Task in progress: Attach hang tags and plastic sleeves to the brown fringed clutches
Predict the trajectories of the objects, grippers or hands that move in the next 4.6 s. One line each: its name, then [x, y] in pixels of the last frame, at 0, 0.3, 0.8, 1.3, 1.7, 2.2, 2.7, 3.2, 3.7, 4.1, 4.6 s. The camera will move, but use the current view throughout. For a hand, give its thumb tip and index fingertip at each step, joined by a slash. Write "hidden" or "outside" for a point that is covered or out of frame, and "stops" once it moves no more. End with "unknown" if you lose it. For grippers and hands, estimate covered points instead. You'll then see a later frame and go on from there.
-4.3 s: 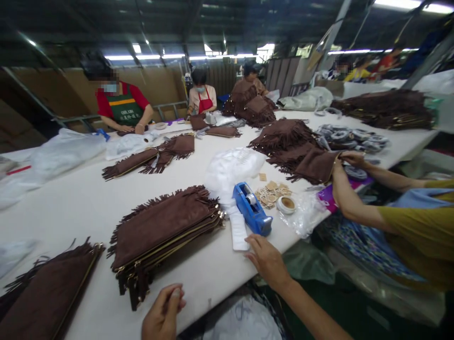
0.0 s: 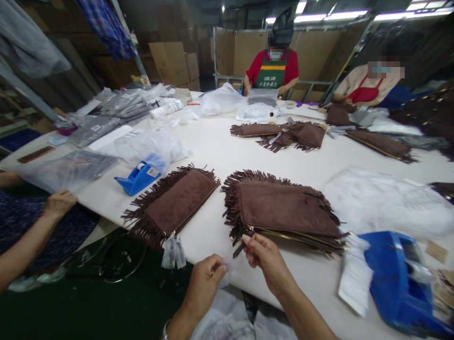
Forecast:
small clear plastic sleeve: [225, 272] [227, 273] [229, 274] [234, 271] [234, 269] [240, 264] [247, 248] [250, 241] [251, 240] [251, 239] [251, 254]
left hand: [226, 266]/[227, 274] [230, 267]/[231, 274] [231, 268]/[232, 273] [237, 264]/[235, 271] [238, 263]/[237, 270] [241, 260]/[239, 266] [245, 242]/[247, 246] [245, 239]/[246, 236] [247, 233]/[249, 231] [250, 226]/[250, 230] [249, 243]/[250, 246]
right hand: [246, 237]/[250, 249] [246, 236]/[249, 249] [247, 236]/[251, 249] [249, 236]/[256, 250] [249, 236]/[255, 250] [249, 238]/[256, 251] [256, 243]/[255, 242] [260, 242]/[256, 247] [261, 234]/[257, 241] [259, 230]/[255, 231] [257, 247]/[255, 252]

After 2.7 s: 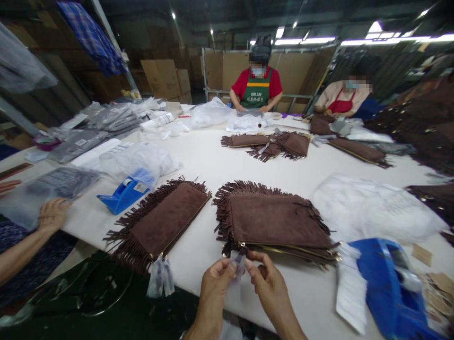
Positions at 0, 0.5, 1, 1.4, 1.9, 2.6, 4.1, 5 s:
small clear plastic sleeve: [238, 267] [241, 260] [242, 258] [242, 257] [242, 275] [239, 270] [239, 276] [241, 280]
left hand: [235, 261]/[239, 265] [235, 258]/[237, 253] [237, 251]/[239, 247] [239, 244]/[241, 247] [239, 263]/[241, 265] [238, 259]/[239, 259] [235, 265]/[234, 262] [241, 263]/[237, 267]
right hand: [247, 261]/[247, 259] [251, 259]/[248, 265] [251, 251]/[249, 259] [249, 247]/[246, 248] [248, 267]/[247, 271] [248, 254]/[250, 265] [249, 264]/[246, 268] [247, 268]/[244, 267]

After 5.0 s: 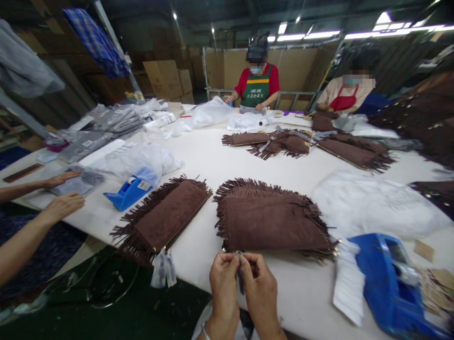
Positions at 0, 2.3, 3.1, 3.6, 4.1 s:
small clear plastic sleeve: [239, 272] hidden [238, 280] [240, 276] [229, 277]
piece of clear tape: hidden outside [393, 333] [353, 325] [230, 259]
right hand: [245, 261]/[243, 260] outside unknown

